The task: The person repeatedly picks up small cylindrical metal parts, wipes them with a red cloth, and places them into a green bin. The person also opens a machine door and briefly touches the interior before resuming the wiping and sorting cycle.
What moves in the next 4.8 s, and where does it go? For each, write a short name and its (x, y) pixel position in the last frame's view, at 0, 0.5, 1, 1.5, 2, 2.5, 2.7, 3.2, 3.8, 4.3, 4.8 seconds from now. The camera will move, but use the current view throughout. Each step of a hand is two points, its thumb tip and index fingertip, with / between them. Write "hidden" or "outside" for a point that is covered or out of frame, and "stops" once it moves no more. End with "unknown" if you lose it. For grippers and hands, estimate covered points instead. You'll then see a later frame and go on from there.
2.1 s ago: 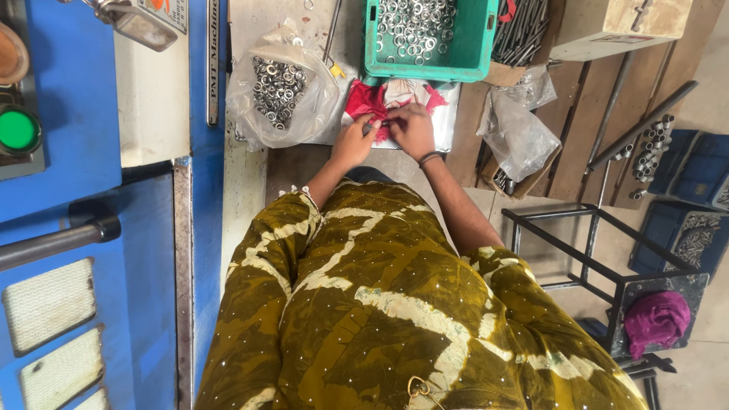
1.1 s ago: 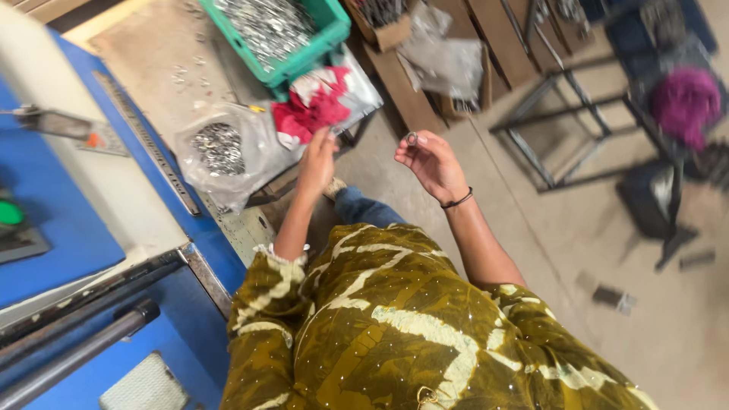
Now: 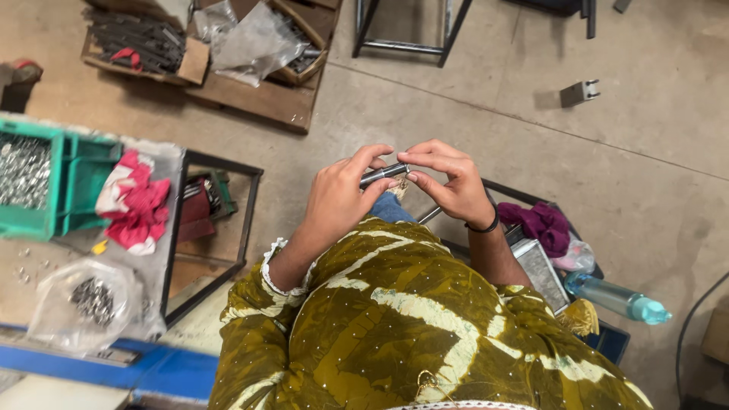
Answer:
dark cylindrical metal rod: (382, 174) (513, 110) (561, 92) (619, 22) outside outside outside outside outside outside outside
small shiny metal ring: (408, 170) (531, 115) (584, 83) (637, 16) outside outside outside outside outside outside outside
left hand: (394, 181)/(386, 148) (524, 122)/(531, 83) (571, 72)/(575, 76) (637, 0)/(646, 19) outside outside outside outside outside outside outside
right hand: (411, 178)/(402, 157) (530, 123)/(529, 101) (585, 86)/(588, 65) (669, 45)/(662, 51) outside outside outside outside outside outside outside

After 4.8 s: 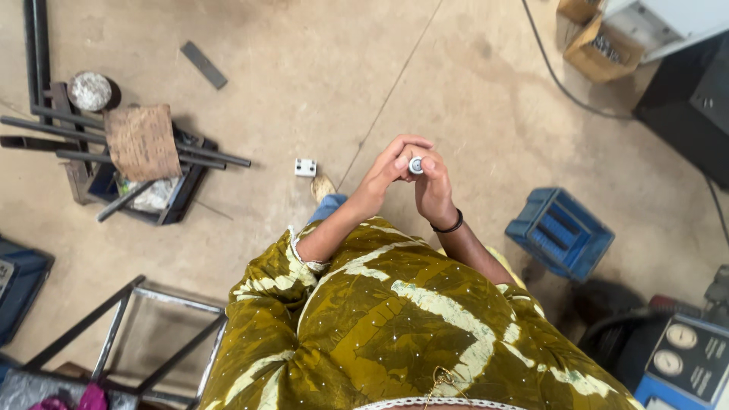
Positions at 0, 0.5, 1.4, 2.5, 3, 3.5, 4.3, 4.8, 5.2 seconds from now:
dark cylindrical metal rod: (416, 167) (386, 64) outside outside outside outside outside outside outside
small shiny metal ring: (416, 165) (386, 62) outside outside outside outside outside outside outside
left hand: (403, 161)/(425, 147) (369, 49)/(393, 40) outside outside outside outside outside outside outside
right hand: (430, 157)/(407, 172) (398, 48)/(378, 78) outside outside outside outside outside outside outside

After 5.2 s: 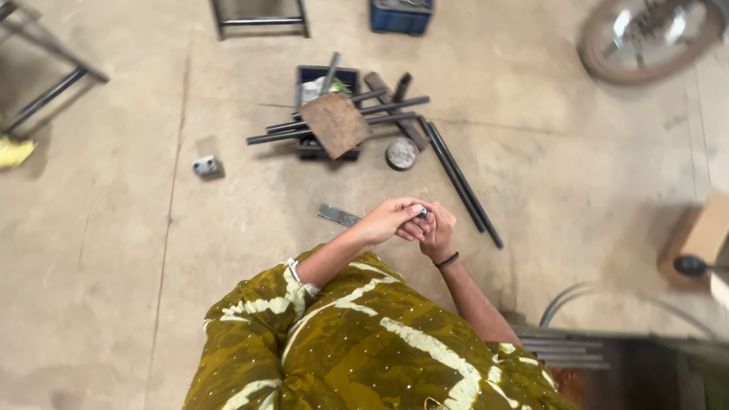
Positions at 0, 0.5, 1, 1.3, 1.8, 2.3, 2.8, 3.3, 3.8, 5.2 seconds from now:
dark cylindrical metal rod: (424, 213) (345, 253) (346, 277) (348, 275) (352, 278) (356, 248) (359, 252) (348, 271) (340, 288) (346, 284)
small shiny metal ring: (423, 212) (343, 251) (343, 275) (344, 274) (342, 280) (265, 289) (302, 271) (305, 278) (315, 297) (325, 292)
left hand: (416, 206)/(428, 211) (330, 250)/(346, 247) (333, 276)/(347, 268) (336, 272)/(347, 265) (334, 280)/(347, 272) (252, 294)/(266, 277) (292, 280)/(304, 257) (302, 287)/(306, 266) (316, 306)/(314, 286) (332, 303)/(319, 289)
right hand: (428, 211)/(419, 210) (351, 256)/(335, 245) (352, 287)/(332, 268) (347, 285)/(334, 266) (347, 286)/(352, 275) (353, 251)/(358, 251) (355, 256)/(357, 256) (342, 276)/(345, 266) (336, 292)/(339, 282) (340, 290)/(341, 279)

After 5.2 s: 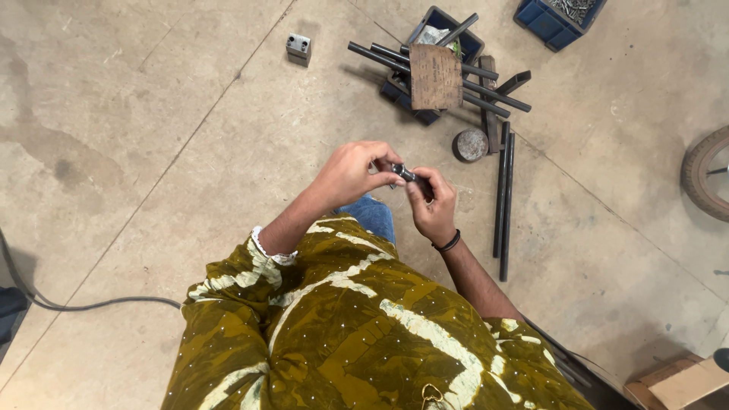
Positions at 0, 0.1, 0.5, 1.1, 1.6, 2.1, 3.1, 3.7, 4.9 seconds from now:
left hand: (401, 182)/(394, 164) (401, 183)/(394, 165) (397, 185)/(393, 159) (406, 176)/(404, 157) (402, 181)/(409, 158) (405, 182)/(395, 161) (395, 182)/(401, 163) (397, 184)/(395, 162) (409, 191)/(405, 178)

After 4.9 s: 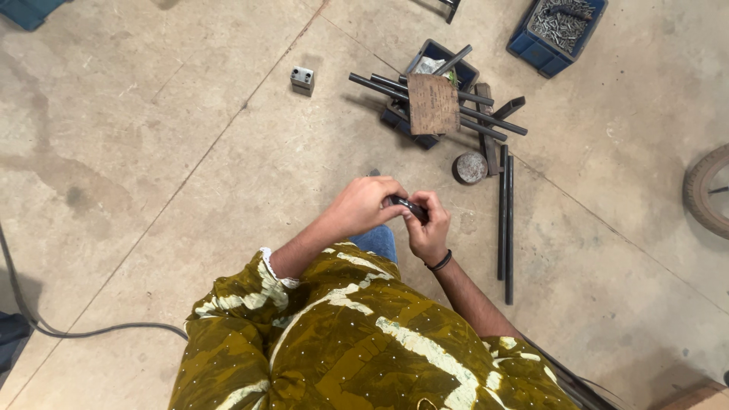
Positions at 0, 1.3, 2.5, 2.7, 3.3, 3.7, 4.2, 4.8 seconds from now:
small shiny metal ring: (400, 202) (416, 200) (414, 203) (418, 200) (418, 200) (419, 200) hidden hidden
left hand: (406, 212)/(401, 200) (395, 179)/(398, 176) (404, 183)/(419, 196) (387, 165)/(411, 185) (326, 136)/(415, 152) (329, 137)/(423, 160) (354, 145)/(431, 165) (356, 144)/(430, 164)
right hand: (405, 205)/(412, 199) (436, 194)/(419, 199) (437, 197)/(416, 202) (440, 195)/(421, 202) stops

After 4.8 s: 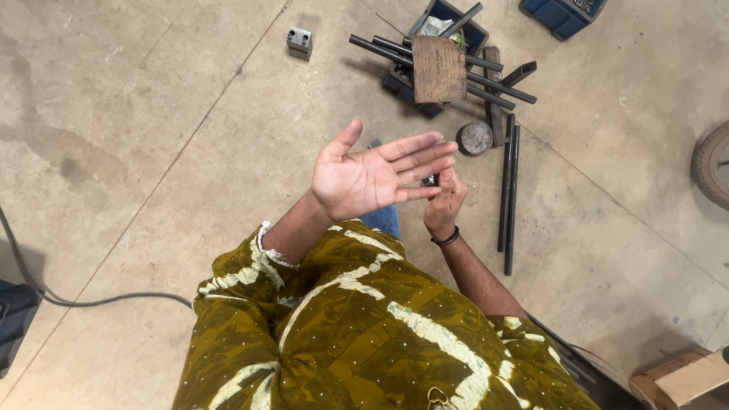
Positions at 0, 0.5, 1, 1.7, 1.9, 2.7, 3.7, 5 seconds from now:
dark cylindrical metal rod: (431, 180) (429, 183) (429, 181) (427, 183) (427, 185) (420, 172) (416, 178) (413, 177)
small shiny metal ring: hidden (425, 176) (424, 175) (420, 177) (419, 177) (408, 159) (400, 167) (397, 164)
left hand: (358, 116)/(438, 138) (366, 146)/(429, 126) (354, 108)/(405, 109) (412, 171)/(426, 173) (412, 171)/(426, 176) (401, 158)/(413, 147) (400, 164)/(396, 153) (394, 169)/(396, 156)
right hand: (450, 172)/(429, 173) (449, 171)/(428, 178) (447, 169)/(427, 176) (448, 174)/(430, 177) (449, 176)/(429, 177) (418, 173)/(424, 167) (406, 172)/(412, 165) (404, 172)/(410, 166)

